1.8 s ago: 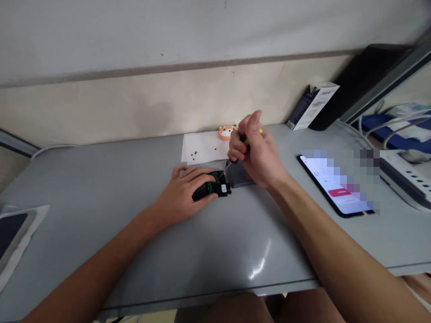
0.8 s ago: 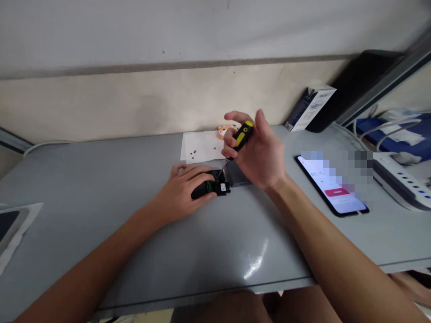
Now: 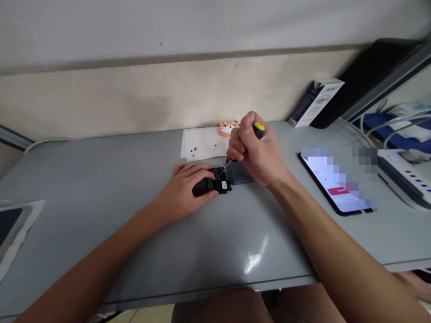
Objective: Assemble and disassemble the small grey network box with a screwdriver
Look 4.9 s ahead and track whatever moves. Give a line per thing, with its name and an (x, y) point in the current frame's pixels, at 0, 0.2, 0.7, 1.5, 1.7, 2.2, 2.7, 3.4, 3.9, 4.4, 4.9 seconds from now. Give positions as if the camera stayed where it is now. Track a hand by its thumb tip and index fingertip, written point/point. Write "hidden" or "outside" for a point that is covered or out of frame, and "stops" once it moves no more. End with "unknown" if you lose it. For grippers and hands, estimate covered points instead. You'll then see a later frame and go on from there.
black and yellow screwdriver: (241, 148) (237, 142) (235, 144) (242, 149) (244, 142) (239, 143) (242, 144) (243, 144) (240, 145) (250, 128) (242, 129)
left hand: (215, 189)/(214, 181) (214, 189)/(214, 182) (217, 189)/(217, 180) (215, 190)/(217, 181) (215, 189)/(216, 180) (216, 190)/(217, 181) (215, 189)/(217, 181) (215, 188)/(218, 179) (215, 189)/(218, 180) (214, 189)/(217, 181) (193, 163)/(198, 160)
right hand: (247, 108)/(244, 133) (259, 90)/(231, 124) (255, 96)/(231, 122) (247, 107)/(244, 133) (272, 85)/(240, 126) (265, 95)/(238, 137) (260, 94)/(237, 128) (262, 91)/(238, 126) (253, 108)/(239, 132) (256, 111)/(255, 121) (251, 111)/(249, 123)

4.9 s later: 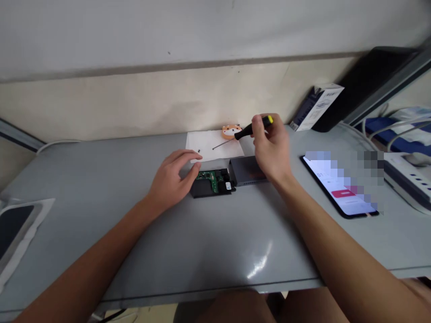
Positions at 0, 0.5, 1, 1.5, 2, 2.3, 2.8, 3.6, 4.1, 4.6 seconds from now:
black and yellow screwdriver: (246, 131) (238, 137) (237, 138) (231, 146) (229, 149) (216, 148) (209, 148) (220, 148) stops
left hand: (198, 163)/(203, 161) (199, 164)/(200, 164) (197, 163)/(200, 164) (186, 163)/(195, 165) (191, 169)/(199, 174) (192, 170)/(199, 175) (190, 170)/(199, 174) (193, 172)/(199, 177) stops
right hand: (255, 114)/(253, 126) (249, 114)/(244, 132) (246, 117)/(243, 134) (233, 127)/(235, 137) (229, 131)/(232, 140) (209, 135)/(215, 142) (200, 130)/(210, 142) (217, 114)/(225, 132) (213, 111)/(225, 133) (223, 108)/(225, 138)

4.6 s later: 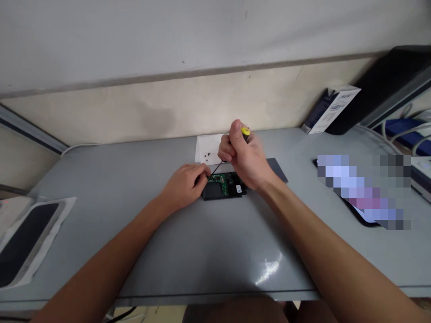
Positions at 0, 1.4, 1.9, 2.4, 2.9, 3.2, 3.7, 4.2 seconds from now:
black and yellow screwdriver: (230, 151) (231, 150) (261, 145) (254, 147) (252, 149) (249, 148) (254, 146) (253, 145)
left hand: (204, 174)/(209, 179) (204, 174)/(210, 179) (211, 176)/(214, 173) (229, 193)/(233, 176) (228, 191)/(231, 182) stops
right hand: (236, 111)/(237, 140) (238, 112)/(233, 137) (283, 84)/(279, 133) (265, 100)/(268, 137) (255, 104)/(259, 137) (255, 104)/(252, 138) (253, 104)/(254, 130) (260, 100)/(252, 132)

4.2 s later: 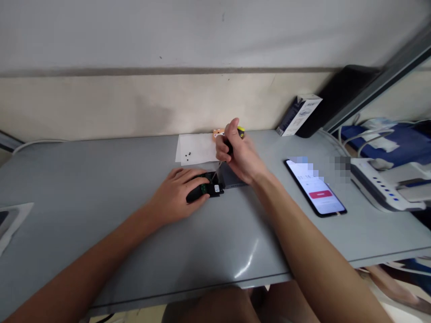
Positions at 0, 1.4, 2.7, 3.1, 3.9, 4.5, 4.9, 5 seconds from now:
black and yellow screwdriver: (228, 150) (230, 150) (223, 151) (225, 147) (249, 173) (236, 184) (270, 139) (257, 138)
grey vented network box casing: (236, 176) (236, 176) (236, 176) (236, 176) (238, 174) (223, 183) (218, 184) (219, 186)
left hand: (207, 191)/(211, 184) (207, 192)/(210, 185) (208, 192)/(211, 184) (207, 192)/(211, 183) (188, 200)/(197, 171) (201, 198)/(205, 165) (205, 202)/(207, 179) (204, 203)/(207, 182)
right hand: (232, 109)/(228, 137) (235, 106)/(236, 136) (229, 111)/(226, 135) (235, 105)/(225, 131) (243, 185)/(228, 161) (228, 196)/(216, 179) (273, 109)/(260, 124) (271, 109)/(256, 130)

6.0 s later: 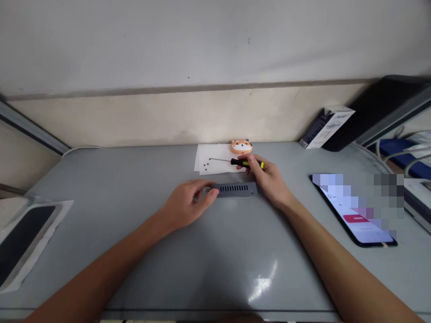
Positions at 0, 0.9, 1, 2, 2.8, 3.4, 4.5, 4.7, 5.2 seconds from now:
black and yellow screwdriver: (240, 162) (256, 171) (256, 172) (240, 166) (257, 154) (285, 158) (285, 165) stops
left hand: (217, 189)/(217, 193) (216, 191)/(218, 181) (215, 191)/(216, 184) (213, 189)/(215, 193) (217, 191)/(216, 190) (213, 186)/(216, 188) (244, 181)/(247, 178) stops
right hand: (246, 154)/(236, 161) (261, 158)/(258, 166) (260, 159)/(258, 167) (244, 158)/(236, 165) (269, 144)/(258, 152) (294, 145)/(294, 154) (293, 151)/(295, 159) stops

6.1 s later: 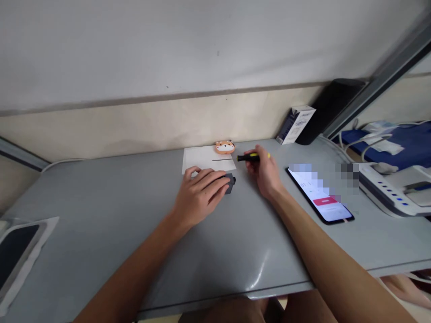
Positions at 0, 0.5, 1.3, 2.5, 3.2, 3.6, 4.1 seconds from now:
black and yellow screwdriver: (244, 158) (220, 168) (231, 158) (259, 159) (247, 163) (243, 165) (243, 165)
grey vented network box casing: (217, 184) (214, 185) (215, 185) (224, 189) (222, 184) stops
left hand: (223, 183)/(230, 182) (174, 162)/(179, 164) (207, 184)/(207, 177) (213, 198)/(214, 188) (204, 172)/(206, 184) (196, 173)/(201, 175) (197, 178)/(204, 179)
right hand: (253, 144)/(245, 155) (222, 160)/(216, 168) (242, 144)/(231, 154) (266, 146)/(266, 152) (256, 144)/(254, 157) (251, 147)/(249, 160) (251, 147)/(249, 159)

